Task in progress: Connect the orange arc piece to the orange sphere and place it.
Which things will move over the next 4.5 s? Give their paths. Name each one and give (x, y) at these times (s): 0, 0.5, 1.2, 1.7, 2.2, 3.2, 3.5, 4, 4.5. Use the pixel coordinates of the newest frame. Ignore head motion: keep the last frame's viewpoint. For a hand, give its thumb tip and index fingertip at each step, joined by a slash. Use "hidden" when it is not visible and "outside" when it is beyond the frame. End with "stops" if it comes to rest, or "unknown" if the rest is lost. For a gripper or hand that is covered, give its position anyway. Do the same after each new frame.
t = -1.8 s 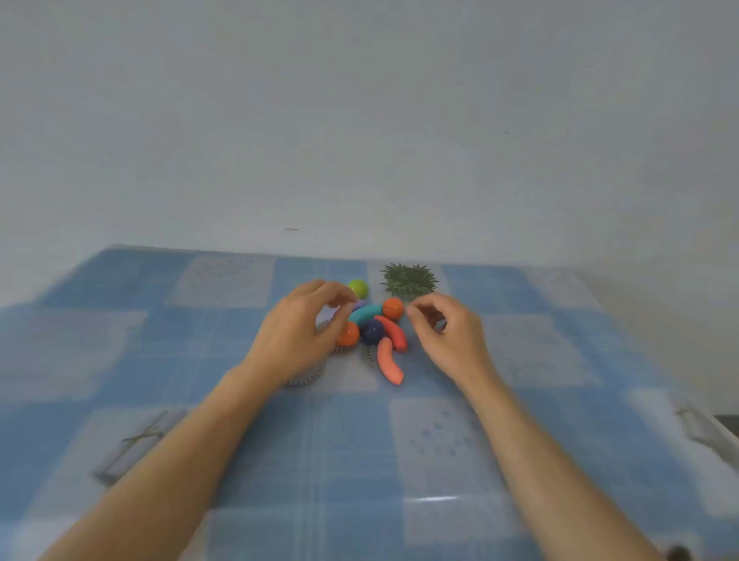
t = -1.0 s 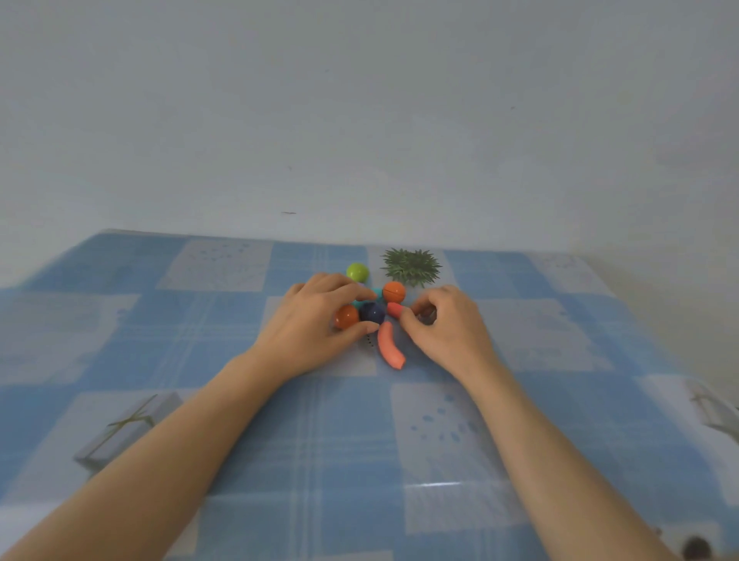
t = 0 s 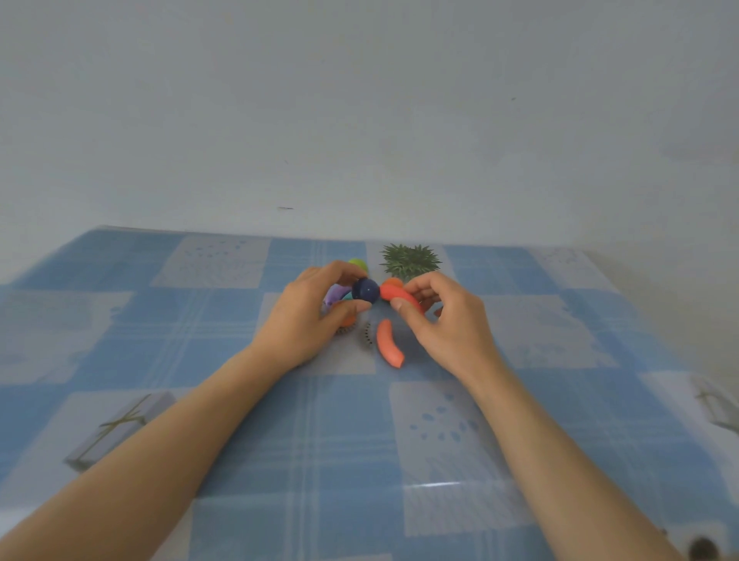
dark blue sphere: (366, 290) (345, 288) (294, 315) (291, 330) (268, 346) (278, 348) (279, 349) (307, 369) (306, 369)
red-orange arc piece: (402, 295) (389, 281) (307, 282) (298, 295) (289, 310) (302, 310) (308, 310) (299, 344) (294, 345)
orange sphere: (348, 320) (348, 320) (348, 320) (341, 315) (346, 303) (343, 312) (339, 313) (333, 313) (323, 312)
left hand: (359, 305)/(362, 280) (370, 284)/(362, 259) (324, 273)/(313, 271) (317, 287)/(311, 289) (311, 310)/(303, 310) (320, 309)/(323, 307) (322, 310)/(325, 309) (334, 314)/(326, 304) (323, 321)/(319, 303)
right hand: (398, 302)/(403, 298) (387, 287)/(384, 276) (362, 298)/(342, 280) (328, 323)/(343, 305) (344, 312)/(347, 296) (341, 319)/(344, 300) (338, 321)/(337, 302) (339, 320)/(328, 298) (358, 324)/(398, 310)

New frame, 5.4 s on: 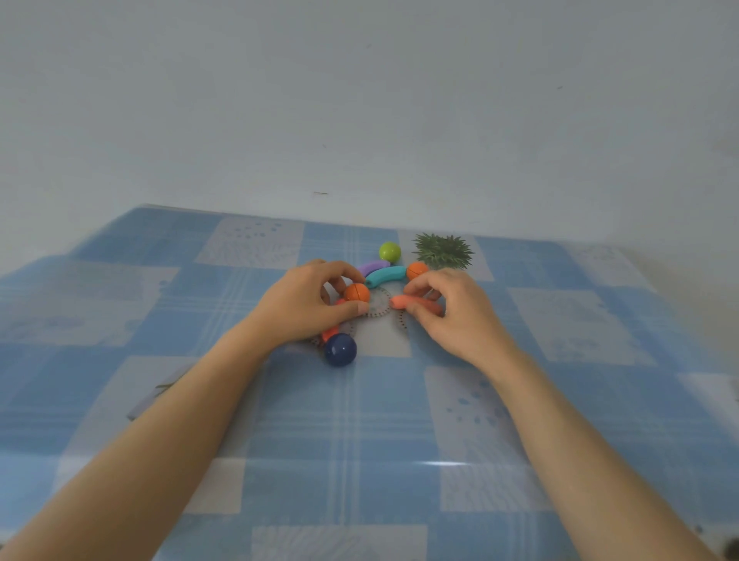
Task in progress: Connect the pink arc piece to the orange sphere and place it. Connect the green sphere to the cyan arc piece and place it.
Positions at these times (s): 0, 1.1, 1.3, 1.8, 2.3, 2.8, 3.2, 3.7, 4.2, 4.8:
dark blue sphere: (339, 349) (342, 351) (348, 353) (339, 359) (342, 364) (345, 365) stops
red-orange arc piece: (329, 334) (328, 337) (329, 338) (319, 339) (318, 339) (315, 343) stops
orange sphere: (357, 295) (352, 295) (347, 294) (335, 289) hidden hidden hidden hidden hidden (317, 312)
pink arc piece: (416, 303) (389, 295) (380, 290) (370, 292) (368, 290) (359, 290) (356, 288) (352, 290) stops
green sphere: (389, 252) (389, 252) (389, 252) (389, 252) (389, 252) (389, 252) (389, 252) (387, 250) (394, 249) (373, 238)
cyan arc piece: (386, 274) (386, 274) (386, 274) (386, 274) (397, 268) (405, 271) (417, 271) hidden hidden hidden
orange sphere: (417, 272) hidden hidden (417, 272) (426, 276) (435, 282) (446, 277) (458, 277) stops
purple arc piece: (372, 267) (372, 267) (372, 267) (372, 267) (372, 267) (372, 267) (372, 267) (365, 259) (363, 249) (337, 237)
left hand: (367, 306)/(366, 284) (362, 307)/(357, 290) (358, 307)/(347, 290) (377, 295)/(354, 283) (385, 291)/(369, 286) (374, 289)/(355, 284) (370, 286)/(351, 283) (368, 292)/(356, 285) (370, 291)/(364, 284) (340, 249)/(347, 228)
right hand: (397, 304)/(405, 298) (381, 300)/(379, 283) (381, 301)/(379, 281) (417, 271)/(410, 258) (412, 285)/(415, 266) (423, 289)/(423, 277) (436, 277)/(435, 261) (390, 256)/(384, 240) (396, 256)/(397, 241) (366, 251)/(373, 230)

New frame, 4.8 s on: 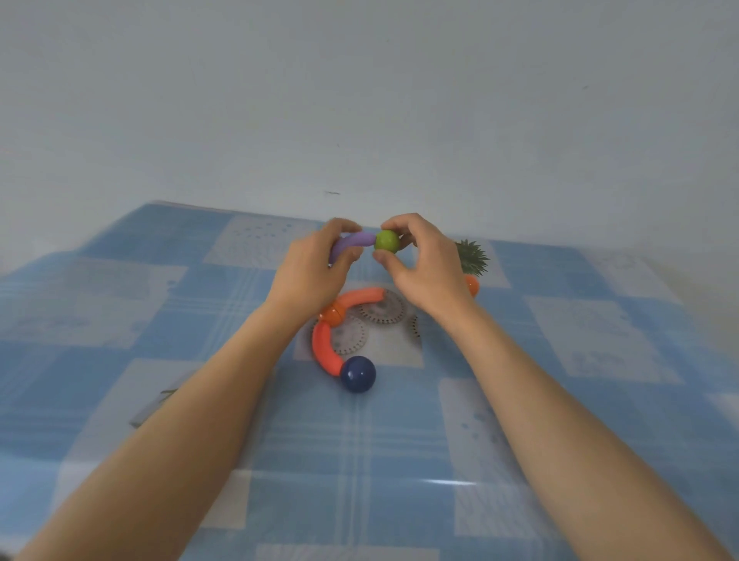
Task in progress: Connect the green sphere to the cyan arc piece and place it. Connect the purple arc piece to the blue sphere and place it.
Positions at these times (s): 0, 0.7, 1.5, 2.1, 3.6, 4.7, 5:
pink arc piece: (361, 296) (364, 296) (361, 293) (345, 286) (354, 285) stops
green sphere: (387, 242) (401, 288) (392, 293) (369, 285) stops
cyan arc piece: hidden (421, 281) (421, 281) (433, 281) (404, 282) stops
orange sphere: (471, 285) (471, 285) (471, 285) (464, 286) (432, 291) hidden hidden
purple arc piece: (351, 241) (359, 262) (355, 258) (336, 246) (360, 247) (384, 243) (399, 254)
left hand: (352, 251)/(359, 230) (381, 295)/(375, 290) (376, 294)/(368, 289) (359, 294)/(349, 270) (378, 290)/(373, 270) (370, 260)/(371, 226) (386, 265)/(378, 237)
right hand: (379, 254)/(386, 233) (394, 300)/(401, 279) (392, 298)/(397, 280) (437, 294)/(438, 271) (404, 283)/(411, 281) (406, 263)/(410, 223) (401, 263)/(407, 254)

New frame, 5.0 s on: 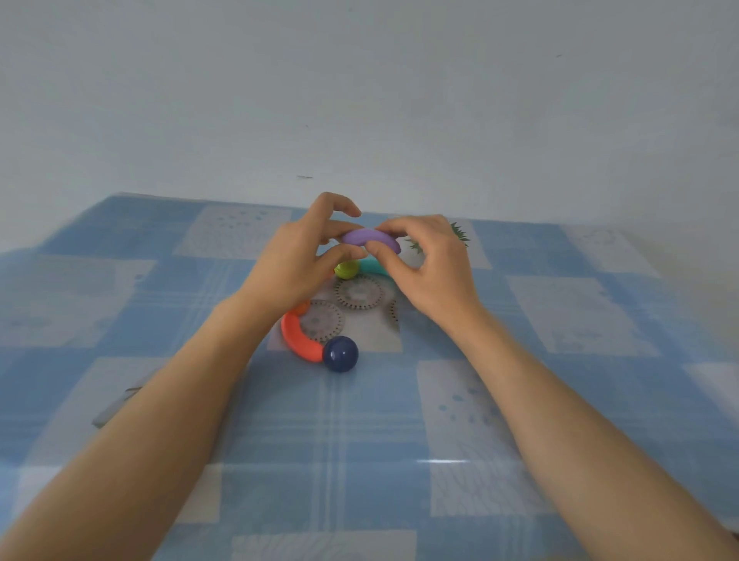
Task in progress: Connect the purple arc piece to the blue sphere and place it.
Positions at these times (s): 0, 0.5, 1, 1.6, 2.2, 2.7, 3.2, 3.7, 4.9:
dark blue sphere: (339, 354) (339, 354) (339, 354) (339, 354) (339, 354) (341, 351) (350, 333) (356, 330) (365, 332)
red-orange arc piece: (297, 338) (297, 338) (297, 338) (297, 338) (297, 338) (297, 339) (314, 320) (322, 322) (323, 325)
orange sphere: (298, 307) (298, 307) (298, 307) (298, 307) (298, 307) (309, 292) (319, 279) hidden (317, 287)
pink arc piece: (317, 271) (317, 271) (317, 271) (317, 271) (317, 271) (317, 271) (338, 248) (343, 245) (338, 253)
green sphere: (346, 268) (346, 268) (346, 268) (346, 268) (346, 268) (346, 268) (365, 254) stops
cyan arc piece: (374, 267) (374, 267) (374, 267) (374, 267) (374, 267) (374, 267) (391, 262) (391, 260) (399, 264)
purple arc piece: (372, 236) (421, 243) (439, 304) (437, 304) (437, 304) (432, 313) (410, 326) (407, 326) (411, 321)
left hand: (359, 248)/(350, 219) (356, 246)/(364, 234) (351, 252)/(359, 237) (347, 248)/(357, 239) (334, 315)/(344, 294) (336, 377)/(337, 343) (346, 355)/(347, 326) (367, 348)/(362, 317) (326, 251)/(332, 243)
right hand: (374, 244)/(380, 236) (416, 235)/(432, 252) (432, 287)/(449, 307) (443, 276)/(451, 299) (474, 296)/(425, 263) (455, 300)/(420, 303) (423, 334)/(411, 315) (397, 346)/(395, 321) (359, 342)/(412, 254)

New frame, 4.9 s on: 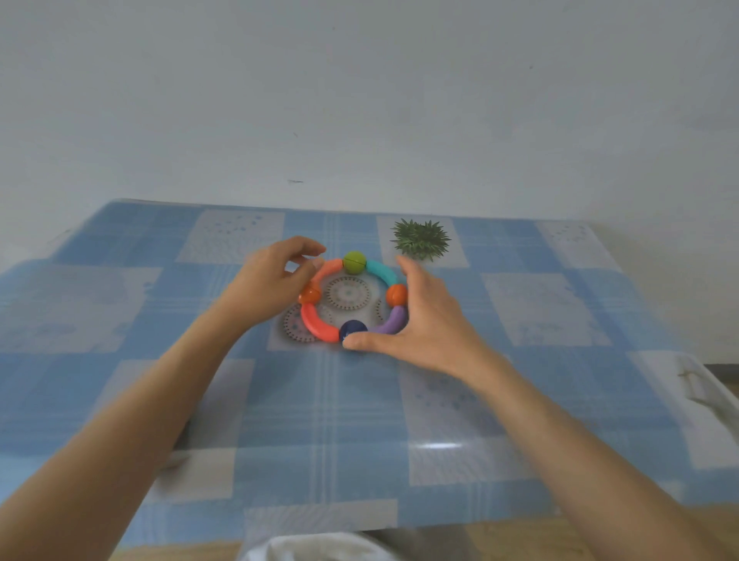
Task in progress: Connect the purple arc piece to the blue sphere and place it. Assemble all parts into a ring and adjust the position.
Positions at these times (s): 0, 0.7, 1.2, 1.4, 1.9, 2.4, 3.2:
dark blue sphere: (353, 332) (413, 326) (402, 317) (404, 316) (399, 298) (401, 294) (398, 300)
red-orange arc piece: (316, 326) (372, 337) (373, 343) (372, 343) (384, 331) (388, 326) (394, 333)
orange sphere: (309, 294) (344, 312) (336, 333) (337, 334) (352, 336) (353, 334) (359, 340)
pink arc piece: (327, 268) (335, 284) (313, 313) (312, 316) (314, 324) (316, 322) (323, 332)
green sphere: (354, 263) (356, 265) (321, 281) (320, 281) (307, 292) (306, 291) (312, 297)
cyan arc piece: (382, 272) (388, 264) (349, 268) (349, 268) (327, 269) (328, 271) (334, 271)
orange sphere: (397, 295) (416, 278) (379, 270) (379, 270) (355, 263) stops
purple arc piece: (393, 322) (429, 302) (402, 288) (401, 287) (383, 274) stops
left hand: (317, 259)/(323, 250) (317, 267)/(323, 259) (320, 299)/(311, 273) (328, 297)/(322, 250) (323, 327)/(333, 251) (327, 328)/(333, 254) (331, 310)/(334, 261)
right hand: (347, 344)/(394, 260) (395, 336)/(425, 243) (393, 345)/(402, 255) (383, 349)/(399, 273) (389, 333)/(385, 260) (384, 341)/(375, 266) (399, 290)/(385, 265)

